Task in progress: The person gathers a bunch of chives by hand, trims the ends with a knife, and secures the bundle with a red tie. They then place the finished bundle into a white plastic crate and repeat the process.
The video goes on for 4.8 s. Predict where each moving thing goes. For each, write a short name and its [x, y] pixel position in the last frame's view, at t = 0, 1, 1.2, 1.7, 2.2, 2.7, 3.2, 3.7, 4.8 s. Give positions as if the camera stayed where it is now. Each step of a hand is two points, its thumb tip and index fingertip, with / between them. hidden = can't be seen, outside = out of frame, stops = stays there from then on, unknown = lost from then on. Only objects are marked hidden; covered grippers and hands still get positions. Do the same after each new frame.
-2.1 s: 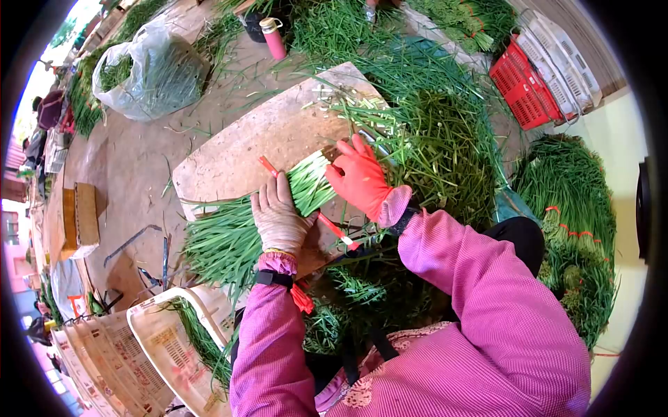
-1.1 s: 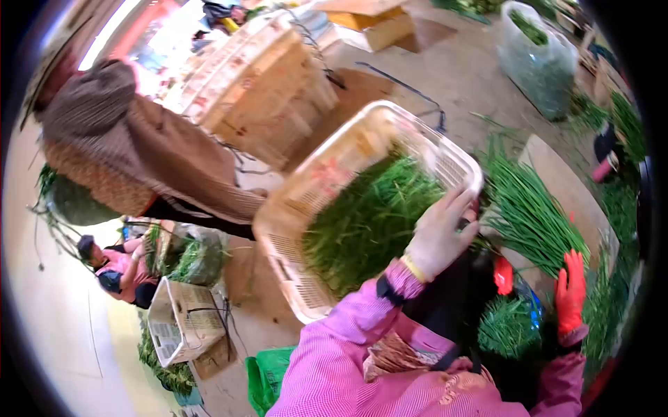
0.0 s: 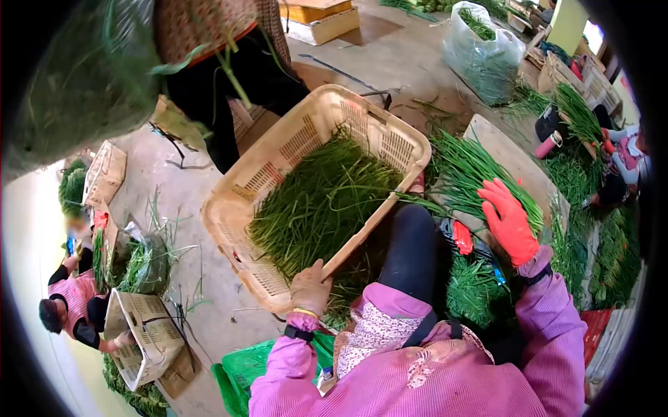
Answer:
white plastic crate: [316, 196] [323, 189] [327, 185] [321, 190] [323, 189] [323, 189] [323, 192] [320, 196] [318, 180]
left hand: [330, 275]/[317, 258] [292, 246]/[271, 214] [293, 246]/[271, 219] [292, 248]/[276, 228] [299, 246]/[281, 232] [296, 247]/[283, 232] [290, 236]/[285, 228] [280, 236]/[278, 239] [310, 234]/[316, 222]
right hand: [487, 203]/[484, 190] [396, 172]/[393, 163] [396, 172]/[393, 164] [396, 171]/[391, 163] [396, 171]/[392, 163] [397, 171]/[393, 163] [396, 171]/[394, 165] [396, 171]/[394, 165] [312, 226]/[311, 236]

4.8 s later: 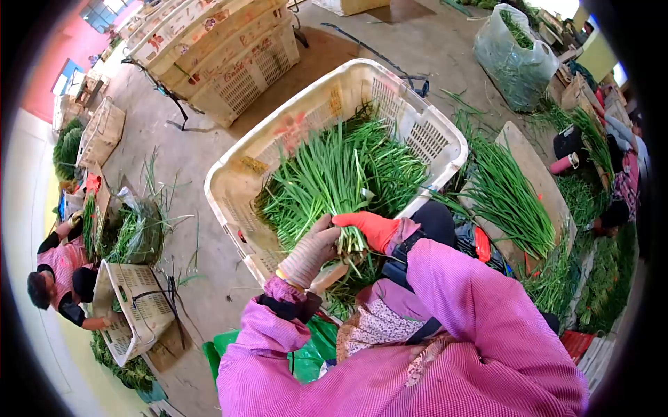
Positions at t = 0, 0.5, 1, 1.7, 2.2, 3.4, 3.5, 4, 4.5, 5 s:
bunch of green chives: [329, 190] [333, 203] [305, 186] [513, 253] [577, 292] [599, 278] [600, 282] [560, 332] [570, 352] [534, 326]
left hand: [338, 228]/[343, 213] [281, 224]/[303, 237] [353, 263]/[355, 220] [483, 304]/[495, 285] [527, 339]/[534, 328] [583, 290]/[592, 266] [583, 281]/[590, 257] [558, 319]/[556, 338] [548, 373]/[544, 372] [502, 358]/[509, 350]
right hand: [336, 216]/[333, 227] [349, 226]/[340, 239] [350, 269]/[343, 235] [553, 366]/[561, 318] [569, 321]/[572, 297] [600, 270]/[603, 263] [602, 274]/[607, 266] [574, 335]/[578, 320] [508, 397]/[524, 384] [569, 353]/[588, 341]

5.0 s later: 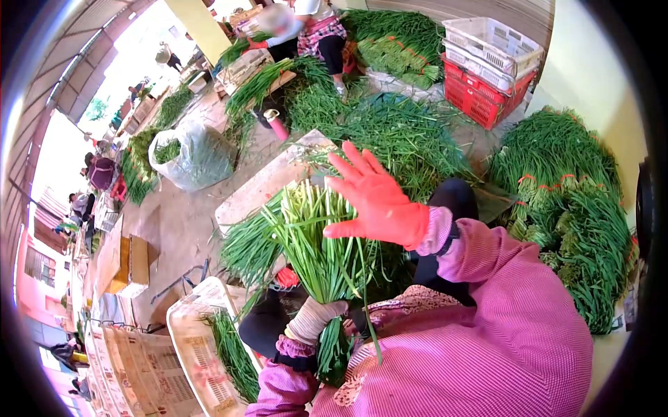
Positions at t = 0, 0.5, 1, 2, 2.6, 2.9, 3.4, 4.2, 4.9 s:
bunch of green chives: [322, 261] [328, 259] [327, 271] [322, 274] [318, 278] [316, 275] [319, 276] [324, 290] [334, 292]
left hand: [346, 303]/[348, 287] [346, 305]/[343, 287] [338, 314]/[322, 295] [338, 316]/[331, 301] [337, 319]/[326, 301] [337, 317]/[324, 299] [336, 318]/[323, 301] [338, 336]/[339, 318] [347, 333]/[339, 314]
right hand: [331, 225]/[333, 175] [352, 198]/[348, 191] [379, 116]/[374, 139] [359, 184]/[368, 180] [356, 167]/[373, 163] [338, 244]/[342, 239] [352, 213]/[343, 217] [357, 209]/[359, 207] [341, 229]/[346, 217]

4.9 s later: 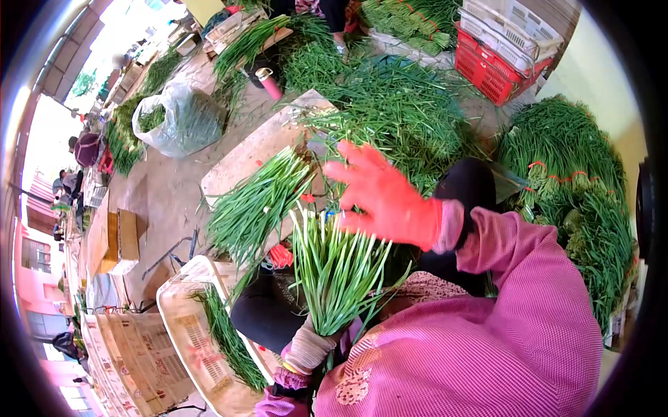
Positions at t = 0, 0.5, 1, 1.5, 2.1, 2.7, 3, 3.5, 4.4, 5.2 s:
bunch of green chives: [334, 279] [339, 282] [333, 289] [328, 290] [325, 284] [308, 294] [313, 293] [319, 295] [313, 294] [324, 294]
left hand: [348, 325]/[339, 303] [346, 327]/[326, 304] [328, 335]/[299, 303] [308, 326]/[299, 299] [302, 328]/[287, 302] [298, 337]/[269, 314] [297, 334]/[275, 310] [301, 339]/[274, 317] [315, 336]/[277, 310] [319, 337]/[298, 313]
right hand: [348, 214]/[355, 200] [367, 159]/[366, 156] [375, 169]/[388, 168] [344, 273]/[355, 250] [370, 214]/[372, 213] [400, 151]/[407, 148] [345, 275]/[353, 261] [380, 228]/[378, 237] [341, 229]/[349, 241] [334, 246]/[331, 236]

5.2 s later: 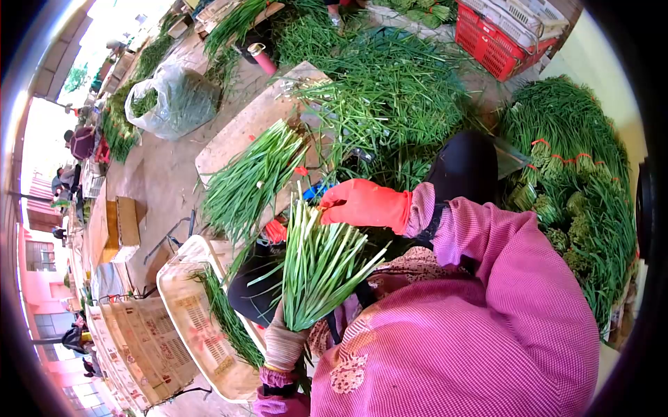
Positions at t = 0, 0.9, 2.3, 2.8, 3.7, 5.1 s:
left hand: [314, 315]/[292, 290] [326, 320]/[314, 296] [326, 315]/[314, 292] [326, 314]/[330, 294] [326, 309]/[334, 290] [321, 330]/[331, 302]
right hand: [325, 220]/[323, 211] [329, 201]/[332, 198] [344, 214]/[344, 208] [343, 210]/[342, 212] [336, 216]/[339, 213] [353, 153]/[352, 150]

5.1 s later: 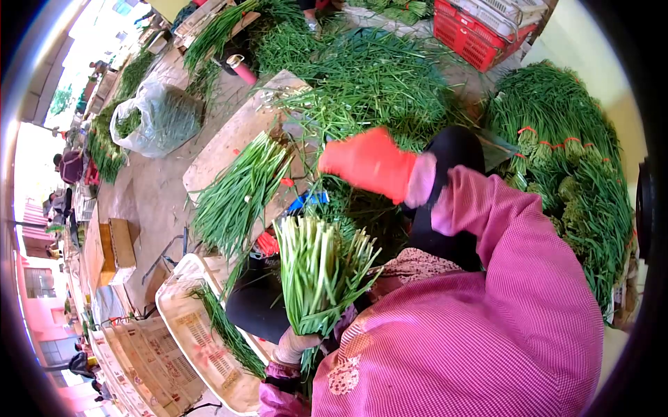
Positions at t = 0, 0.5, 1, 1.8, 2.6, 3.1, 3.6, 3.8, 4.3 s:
left hand: [320, 339]/[327, 310] [307, 337]/[323, 325] [304, 342]/[321, 324] [310, 341]/[327, 322] [315, 341]/[329, 313] [318, 339]/[326, 311] [322, 347]/[323, 313] [323, 345]/[323, 312] [320, 340]/[323, 312]
right hand: [335, 162]/[334, 159] [316, 263]/[298, 229] [355, 120]/[363, 112] [322, 165]/[326, 175] [330, 253]/[307, 237] [321, 206]/[328, 205] [363, 134]/[367, 125] [324, 186]/[323, 179] [347, 110]/[348, 111]

